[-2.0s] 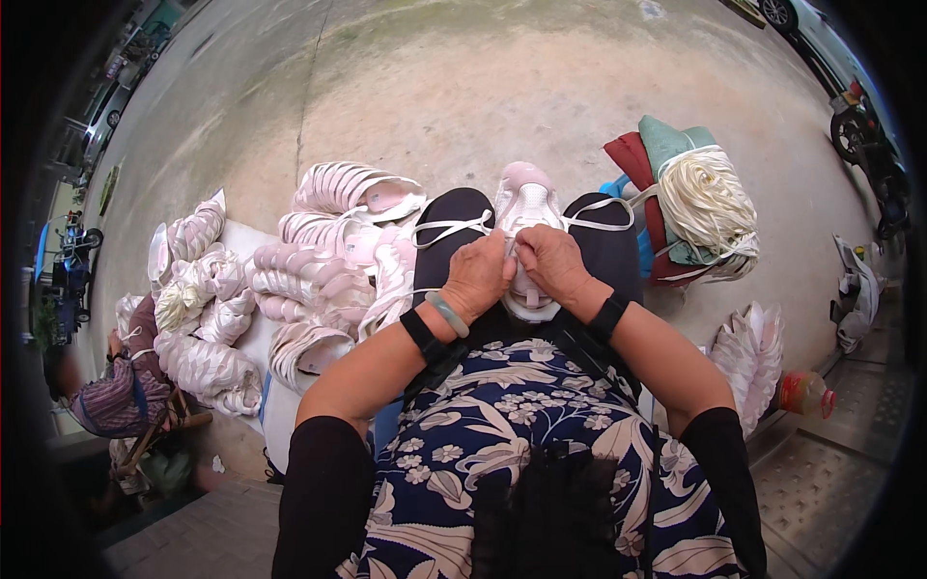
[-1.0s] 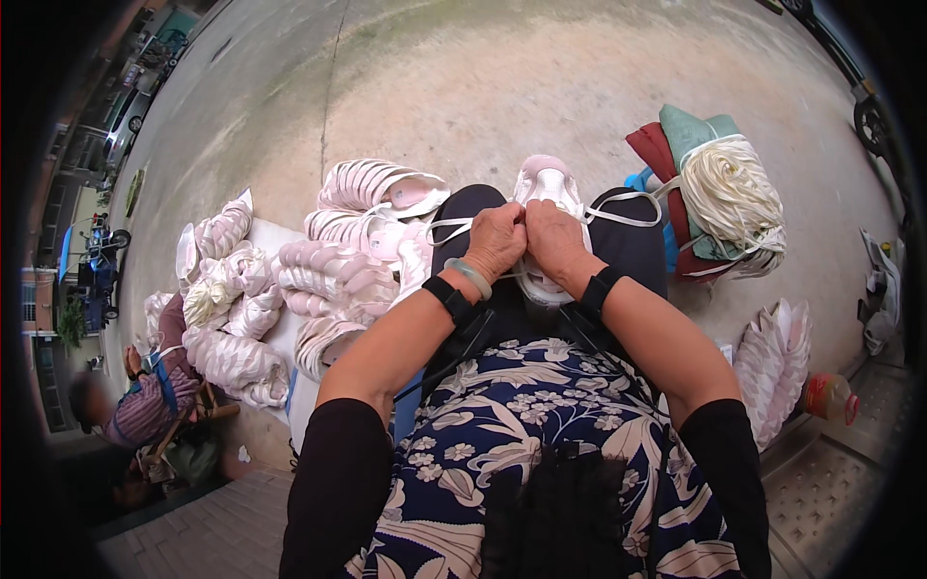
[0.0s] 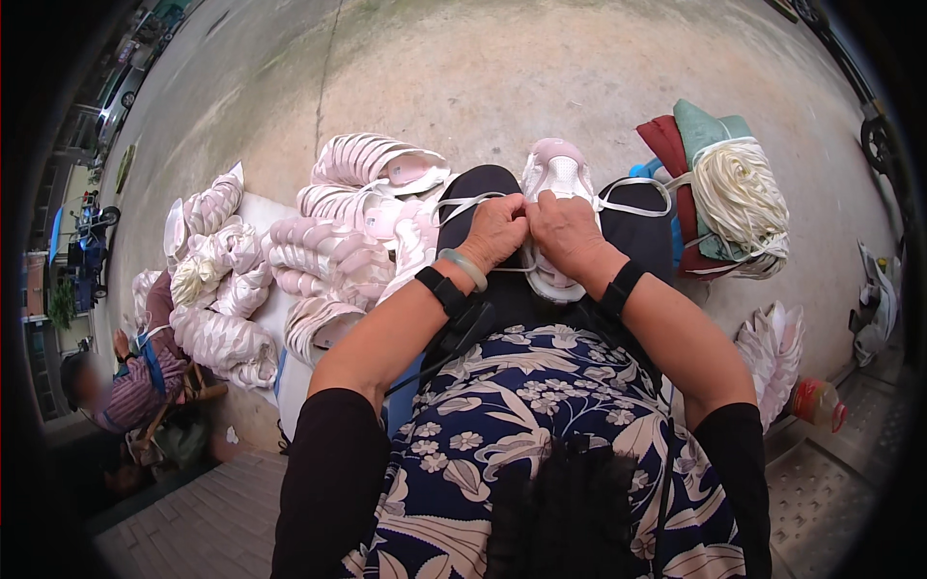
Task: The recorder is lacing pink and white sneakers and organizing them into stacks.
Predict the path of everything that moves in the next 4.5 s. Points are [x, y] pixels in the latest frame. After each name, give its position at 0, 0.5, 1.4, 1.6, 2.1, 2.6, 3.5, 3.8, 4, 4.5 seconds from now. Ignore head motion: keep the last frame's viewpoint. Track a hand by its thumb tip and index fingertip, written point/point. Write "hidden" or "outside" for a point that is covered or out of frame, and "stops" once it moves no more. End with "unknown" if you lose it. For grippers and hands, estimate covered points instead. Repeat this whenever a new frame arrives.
white shoelace: [547, 208] [575, 227] [569, 215] [569, 218] [583, 207] [579, 209] [546, 220] [544, 220] [552, 220] [560, 221]
left hand: [527, 219]/[532, 214] [544, 234]/[541, 217] [543, 210]/[541, 220] [540, 204]/[537, 215] [572, 223]/[570, 219] [562, 229]/[559, 224] [341, 259]/[339, 255] [385, 261]/[380, 251] [488, 235]/[495, 213] [541, 242]/[550, 216]
right hand: [542, 225]/[541, 216] [728, 345]/[732, 349] [596, 256]/[599, 238] [624, 254]/[628, 256] [578, 257]/[593, 217] [574, 249]/[583, 221] [583, 251]/[588, 237] [582, 247]/[594, 238] [584, 229]/[590, 221] [576, 221]/[589, 233]

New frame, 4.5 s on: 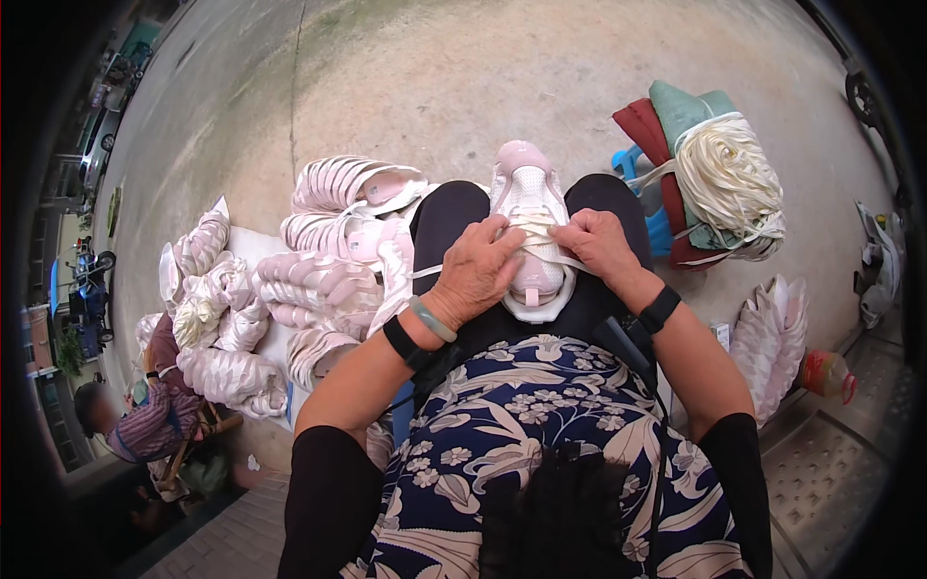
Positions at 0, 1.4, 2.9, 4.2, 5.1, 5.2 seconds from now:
white shoelace: [535, 236] [527, 238] [624, 258] [525, 232] [561, 237] [563, 240]
left hand: [517, 262]/[523, 234] [434, 259]/[428, 264] [585, 274]/[595, 258] [195, 195]/[198, 193] [509, 256]/[511, 253] [513, 260]/[515, 254]
right hand: [553, 233]/[568, 243] [576, 266]/[581, 262] [796, 260]/[789, 247] [800, 270]/[795, 260] [800, 281]/[800, 276] [784, 277]/[784, 271]

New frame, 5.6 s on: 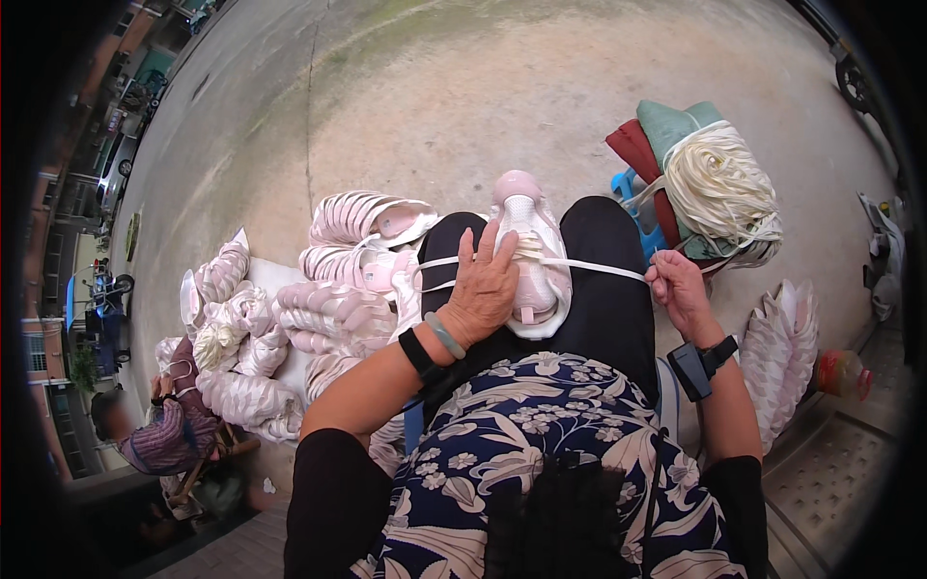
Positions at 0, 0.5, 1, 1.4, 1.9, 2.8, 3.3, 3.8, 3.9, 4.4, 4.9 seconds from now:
white shoelace: [550, 261] [545, 258] [531, 251] [531, 248] [534, 246] [535, 244] [539, 252] [537, 253] [532, 252] [521, 258] [550, 257]
left hand: [511, 283]/[507, 272] [510, 280]/[509, 269] [510, 277]/[513, 267] [516, 270]/[518, 261] [523, 272]/[520, 257] [525, 267]/[528, 255] [519, 269]/[517, 262] [516, 278]/[512, 269] [511, 282]/[505, 274] [473, 315]/[458, 311] [502, 270]/[501, 260]
right hand: [660, 257]/[655, 258] [620, 254]/[613, 251] [545, 283]/[543, 270] [541, 270]/[543, 264] [542, 269]/[543, 265] [541, 269]/[541, 266] [583, 267]/[581, 263] [567, 275]/[574, 262] [556, 273]/[566, 261] [556, 270]/[567, 270] [712, 291]/[722, 292]

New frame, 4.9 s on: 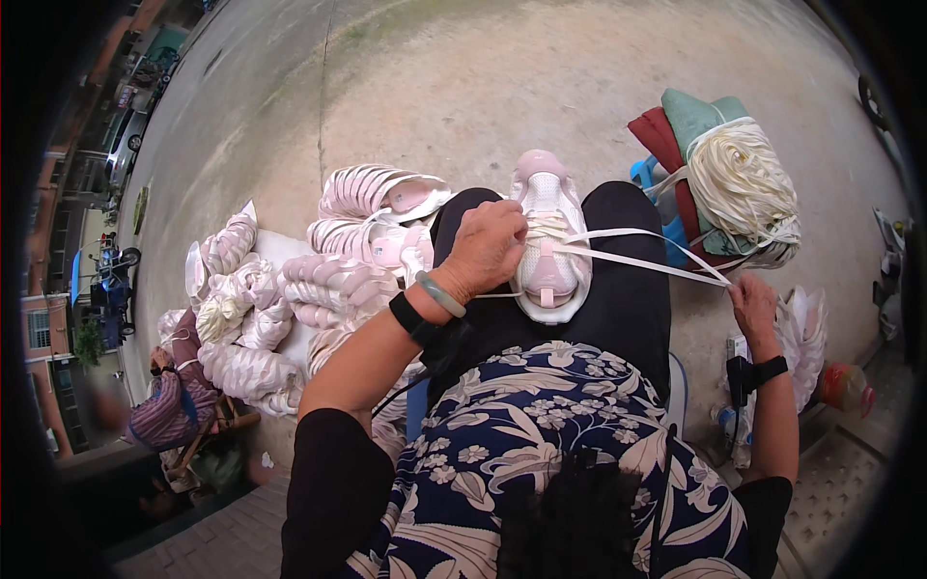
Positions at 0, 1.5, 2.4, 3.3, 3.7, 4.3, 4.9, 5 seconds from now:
white shoelace: [568, 240] [597, 238] [572, 234] [555, 229] [552, 229] [591, 242] [559, 237] [559, 237]
left hand: [519, 250]/[518, 239] [591, 259]/[590, 250] [567, 231]/[559, 239] [546, 219]/[542, 226] [546, 218]/[542, 225] [587, 249]/[586, 248] [519, 261]/[524, 246] [520, 260]/[525, 246]
right hand: [728, 288]/[738, 290] [653, 224]/[645, 220] [574, 254]/[564, 246] [562, 249]/[561, 248] [557, 246]/[556, 245] [540, 253]/[547, 241] stops

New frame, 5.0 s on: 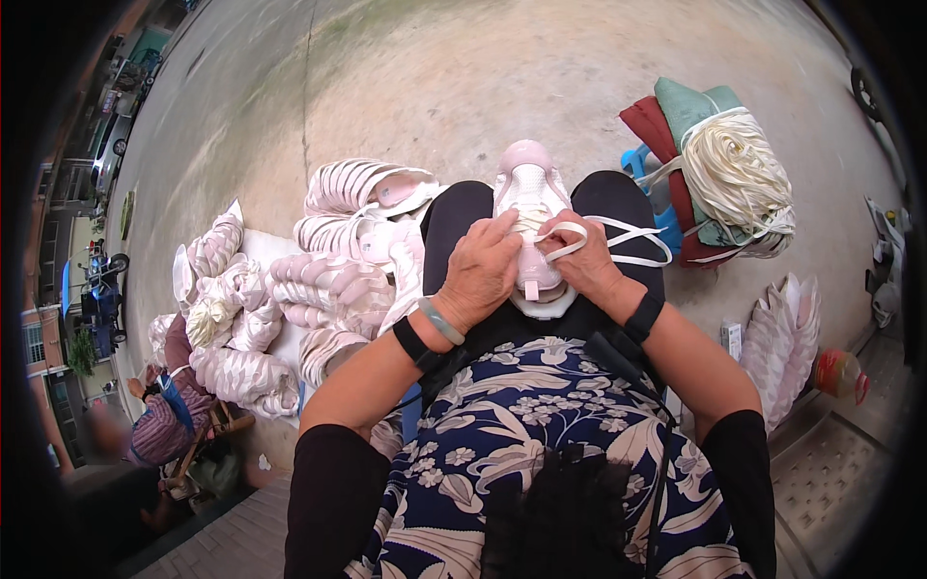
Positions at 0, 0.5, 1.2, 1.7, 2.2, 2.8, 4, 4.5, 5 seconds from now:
white shoelace: [553, 230] [547, 230] [536, 227] [539, 228] [548, 224] [531, 230] [538, 235] [538, 232] [559, 228]
left hand: [514, 255]/[518, 241] [511, 254]/[517, 239] [514, 250]/[524, 230] [519, 255]/[523, 244] [528, 248]/[535, 237] [490, 248]/[487, 247] [483, 242]/[479, 240] [441, 276]/[440, 274] unknown
right hand: [538, 242]/[544, 240] [535, 240]/[541, 237] [543, 242]/[544, 242] [548, 244]/[548, 243] [554, 239]/[554, 241] [544, 241]/[547, 236] [602, 257]/[598, 244] [614, 255]/[612, 257] [561, 282]/[566, 238]

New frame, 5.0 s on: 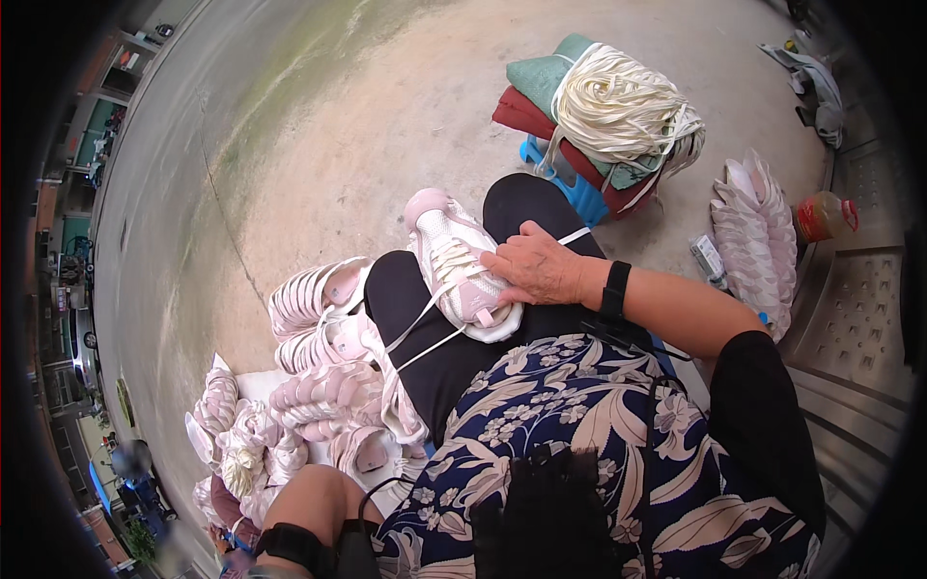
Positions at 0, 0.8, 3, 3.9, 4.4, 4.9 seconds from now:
right hand: [499, 303]/[481, 263] [499, 302]/[485, 269] [669, 172]/[665, 166] [503, 251]/[504, 258] [489, 252]/[490, 249] [489, 250]/[493, 246]

